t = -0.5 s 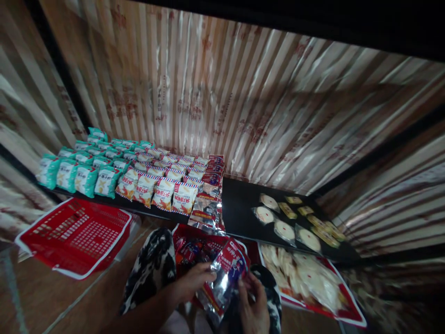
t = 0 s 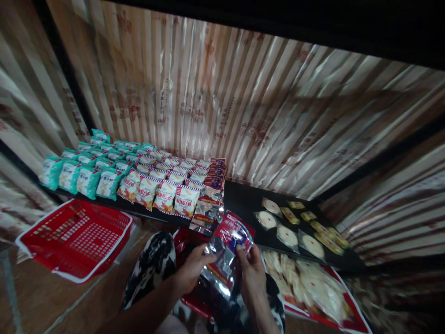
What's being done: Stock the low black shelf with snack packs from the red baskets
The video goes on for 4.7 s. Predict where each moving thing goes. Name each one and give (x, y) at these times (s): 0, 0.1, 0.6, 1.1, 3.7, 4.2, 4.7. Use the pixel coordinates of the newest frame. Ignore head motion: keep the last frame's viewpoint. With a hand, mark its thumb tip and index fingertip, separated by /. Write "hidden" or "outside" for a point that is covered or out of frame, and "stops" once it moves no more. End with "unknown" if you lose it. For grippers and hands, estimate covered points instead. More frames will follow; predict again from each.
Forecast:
red and silver foil snack pack: (226, 252) (223, 239) (212, 210) (210, 210) stops
left hand: (218, 257)/(220, 249) (212, 248)/(212, 239) (202, 228)/(196, 216) (201, 224)/(198, 218) (205, 261)/(204, 263) unknown
right hand: (239, 246)/(242, 240) (236, 232)/(239, 226) (219, 200)/(228, 192) (217, 197)/(218, 191) unknown

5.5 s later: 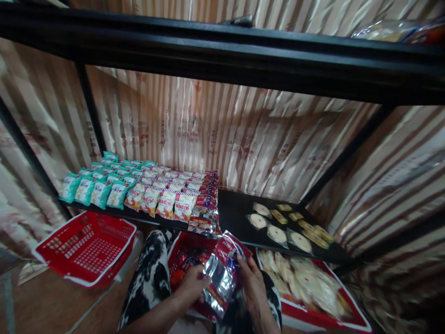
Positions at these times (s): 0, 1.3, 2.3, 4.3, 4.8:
red and silver foil snack pack: (221, 274) (206, 210) stops
left hand: (211, 277)/(209, 278) (195, 223)/(196, 218) (198, 218)/(197, 214) unknown
right hand: (238, 256)/(238, 249) (212, 197)/(218, 191) (213, 194)/(213, 190) unknown

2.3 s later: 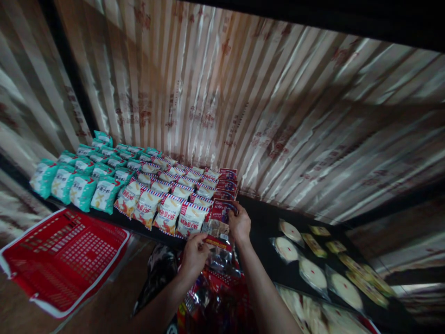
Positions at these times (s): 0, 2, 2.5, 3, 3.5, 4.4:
red and silver foil snack pack: hidden hidden hidden hidden (218, 319) (264, 285)

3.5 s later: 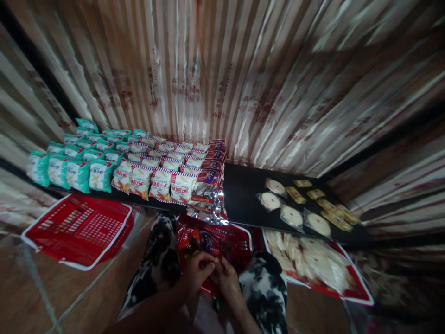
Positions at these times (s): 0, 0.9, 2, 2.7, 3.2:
red and silver foil snack pack: (211, 254) (240, 221) (222, 151) stops
left hand: (212, 265)/(214, 262) (234, 236)/(235, 227) (225, 169)/(225, 158) (223, 161)/(225, 156) (223, 160)/(227, 158)
right hand: (216, 258)/(209, 256) (256, 246)/(250, 236) (228, 148)/(230, 146) (224, 147)/(226, 146) (230, 149)/(229, 148)

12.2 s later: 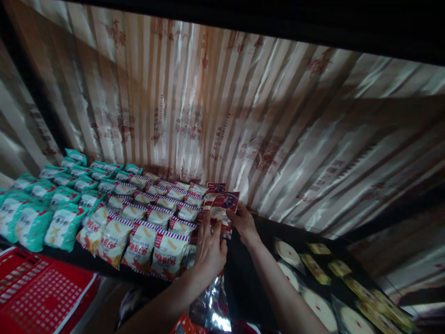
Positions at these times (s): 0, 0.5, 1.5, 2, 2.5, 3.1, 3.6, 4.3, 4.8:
red and silver foil snack pack: (220, 212) (214, 204) (214, 199) (214, 199) (214, 200) (214, 201) (212, 204) stops
orange snack pack: (186, 326) (186, 326) (186, 326) (186, 326) (186, 326) (186, 326) (186, 326) outside outside
left hand: (221, 241)/(220, 220) (217, 228)/(218, 215) (212, 214)/(215, 205) (213, 220)/(216, 209) (213, 221)/(216, 211) (213, 225)/(218, 213) (220, 249)/(231, 240) outside unknown
right hand: (227, 208)/(229, 204) (221, 203)/(222, 197) (222, 195)/(221, 192) (223, 199)/(224, 196) (229, 201)/(222, 201) (232, 205)/(228, 203) (254, 263)/(247, 254) outside outside

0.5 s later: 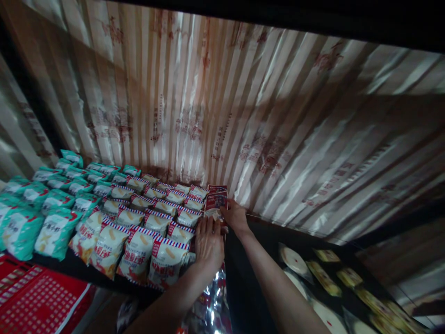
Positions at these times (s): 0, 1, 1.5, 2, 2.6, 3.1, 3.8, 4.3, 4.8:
left hand: (219, 235)/(219, 221) (214, 219)/(217, 209) (214, 226)/(218, 213) (214, 227)/(218, 216) (215, 231)/(220, 218) (222, 259)/(234, 249) outside unknown
right hand: (223, 207)/(224, 200) (224, 198)/(223, 195) (225, 203)/(226, 199) (232, 206)/(224, 205) (235, 210)/(230, 207) (259, 274)/(251, 263) outside outside outside

